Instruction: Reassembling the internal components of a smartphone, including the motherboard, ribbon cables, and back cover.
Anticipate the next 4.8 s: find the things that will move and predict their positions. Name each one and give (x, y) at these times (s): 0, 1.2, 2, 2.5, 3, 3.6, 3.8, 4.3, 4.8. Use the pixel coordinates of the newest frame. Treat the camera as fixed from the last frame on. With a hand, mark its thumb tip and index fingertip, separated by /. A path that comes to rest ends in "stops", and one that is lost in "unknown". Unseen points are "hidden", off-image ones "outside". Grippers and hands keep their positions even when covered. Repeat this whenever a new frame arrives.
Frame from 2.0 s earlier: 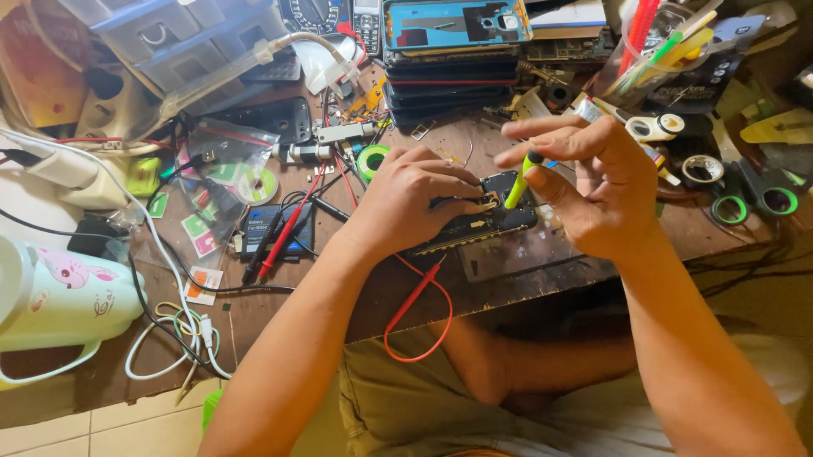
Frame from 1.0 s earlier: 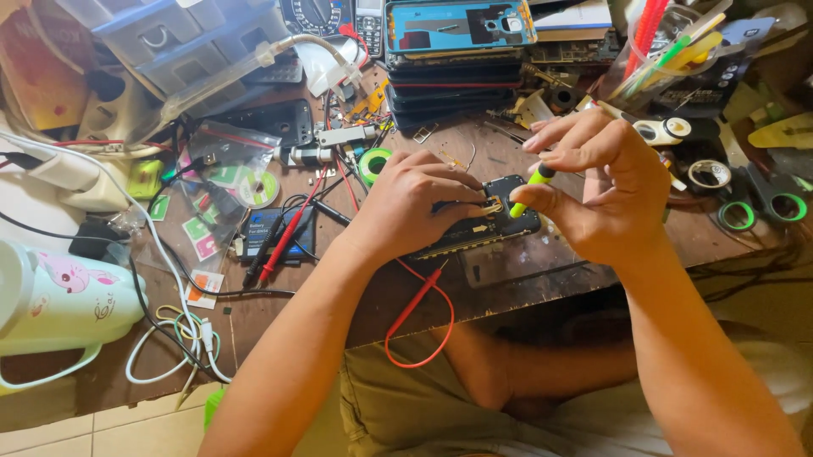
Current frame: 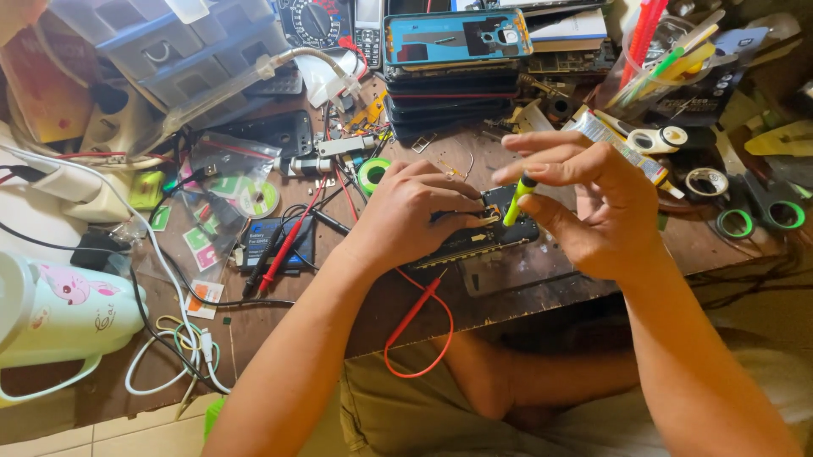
green precision screwdriver: (518, 203) (539, 159) (515, 178) stops
black smartphone with exposed internals: (470, 228) (465, 227) (465, 227) (468, 225) (482, 216) (424, 137) (420, 138) (448, 154) (468, 146)
left hand: (476, 222)/(479, 211) (418, 142)/(416, 139) (429, 143)/(426, 144) (449, 158)/(444, 154) (486, 271)/(503, 157) (463, 206)/(414, 95) (457, 201)/(420, 97) (480, 235)/(431, 94) (469, 188)/(436, 93)
right hand: (518, 217)/(549, 185) (553, 167)/(583, 162) (519, 199)/(527, 171) (506, 259)/(490, 193) (501, 248)/(508, 179) (460, 176)/(459, 115) (458, 176)/(451, 130) (486, 186)/(499, 156) (521, 133)/(516, 139)

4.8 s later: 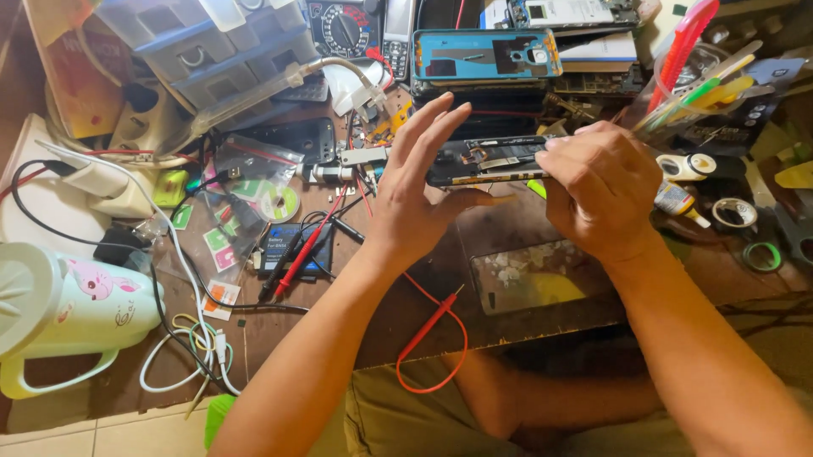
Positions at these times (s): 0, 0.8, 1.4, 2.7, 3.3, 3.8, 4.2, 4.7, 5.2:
black smartphone with exposed internals: (493, 160) (489, 168) (488, 178) (500, 176) (490, 180) (480, 173) (489, 160) (490, 157) (489, 141)
left hand: (492, 201)/(464, 109) (479, 190)/(475, 163) (485, 201)/(481, 174) (491, 208)/(492, 170) (487, 202)/(486, 170) (447, 160)/(449, 159) (360, 132)/(448, 119) (364, 131)/(445, 122) (488, 225)/(470, 125)
right hand: (545, 149)/(541, 155) (511, 173)/(525, 144) (495, 174)/(509, 172) (517, 177)/(513, 196) (505, 176)/(525, 181) (520, 195)/(512, 127) (519, 185)/(526, 120) (506, 187)/(528, 119) (503, 218)/(526, 132)

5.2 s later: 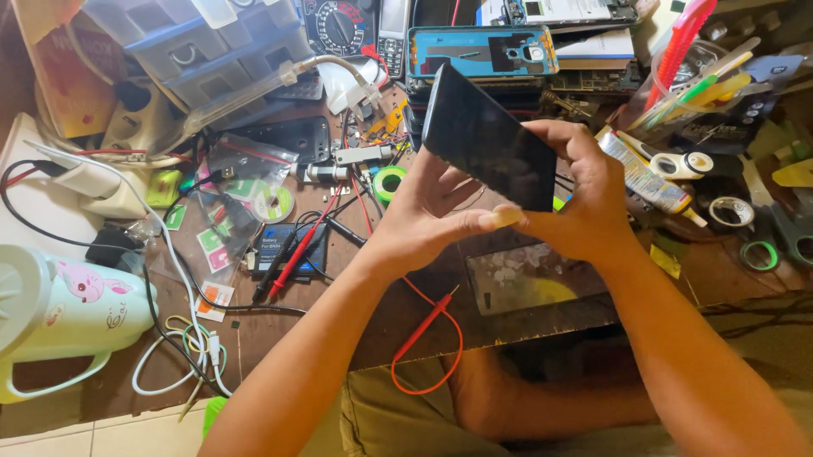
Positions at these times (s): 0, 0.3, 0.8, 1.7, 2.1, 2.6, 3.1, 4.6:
green precision screwdriver: (558, 203) (558, 203) (558, 203) (558, 203) (558, 203) (558, 203) (558, 203) (552, 174)
black smartphone with exposed internals: (490, 140) (467, 158) (448, 151) (500, 180) (430, 122) (452, 137) (488, 172) (506, 218)
left hand: (489, 226)/(471, 124) (482, 211)/(459, 118) (473, 200)/(437, 112) (487, 229)/(487, 130) (452, 175)/(413, 87) (465, 184)/(428, 98) (480, 224)/(470, 129) (496, 259)/(506, 184)
right hand: (504, 218)/(528, 131) (483, 225)/(507, 131) (489, 236)/(497, 159) (583, 138)/(598, 119) (521, 193)/(515, 179) (477, 209)/(467, 185) (563, 148)/(560, 141) (555, 179)/(560, 170)

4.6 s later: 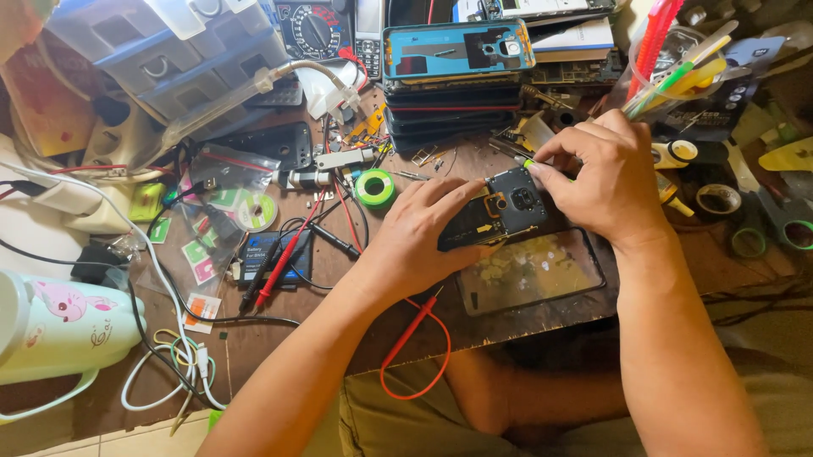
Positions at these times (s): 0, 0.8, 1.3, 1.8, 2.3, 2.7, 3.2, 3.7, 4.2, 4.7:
black smartphone with exposed internals: (485, 213) (481, 219) (484, 219) (461, 234) stops
teal phone back cover: (459, 51) (459, 51) (459, 51) (482, 50) (445, 94) (436, 136) (466, 203) (492, 225) (450, 192) (467, 200)
small side button strip: (447, 52) (447, 52) (447, 52) (447, 52) (428, 95) (419, 149) (458, 208) hidden hidden hidden
left hand: (480, 255)/(486, 180) (487, 253)/(484, 186) (497, 253)/(491, 174) (494, 203)/(473, 133) (328, 138)/(380, 115) (344, 137)/(398, 126) (409, 167)/(445, 170) (434, 184)/(463, 152) (366, 154)/(417, 125) (407, 175)/(436, 139)
right hand: (538, 171)/(542, 162) (514, 182)/(520, 190) (533, 81)/(537, 67) (541, 68)/(544, 65) (529, 102)/(526, 93) (523, 129)/(514, 109) (500, 147)/(493, 130) (490, 167)/(478, 145) (531, 156)/(524, 172) (508, 170)/(497, 158)

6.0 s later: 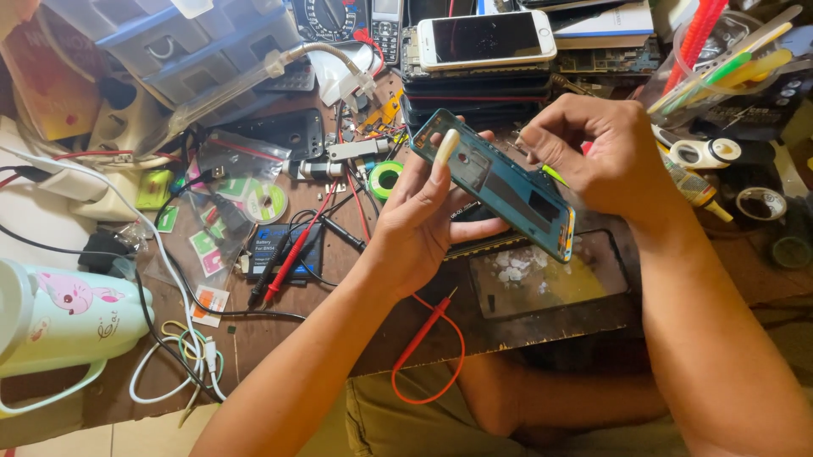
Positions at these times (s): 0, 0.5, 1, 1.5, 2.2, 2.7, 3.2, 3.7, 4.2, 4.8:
teal phone back cover: (497, 185) (488, 177) (487, 176) (485, 179) (494, 187) (504, 196) (512, 202) (521, 200) stops
small side button strip: (520, 140) hidden hidden hidden (519, 137) (508, 138) (500, 149) hidden hidden hidden
left hand: (440, 173)/(458, 130) (431, 169)/(445, 126) (434, 165)/(444, 126) (433, 166)/(445, 128) (444, 173)/(457, 136) (455, 180)/(470, 137) (466, 187)/(472, 133) (476, 197)/(472, 131) (477, 193)/(472, 130) (474, 188)/(470, 132)
right hand: (525, 143)/(528, 142) (523, 171)/(518, 161) (523, 167)/(517, 156) (519, 176)/(515, 165) (524, 135)/(522, 127) (520, 145)/(516, 133) (511, 157)/(510, 143) (513, 160)/(506, 148) (512, 165)/(501, 149) (510, 157)/(498, 140)

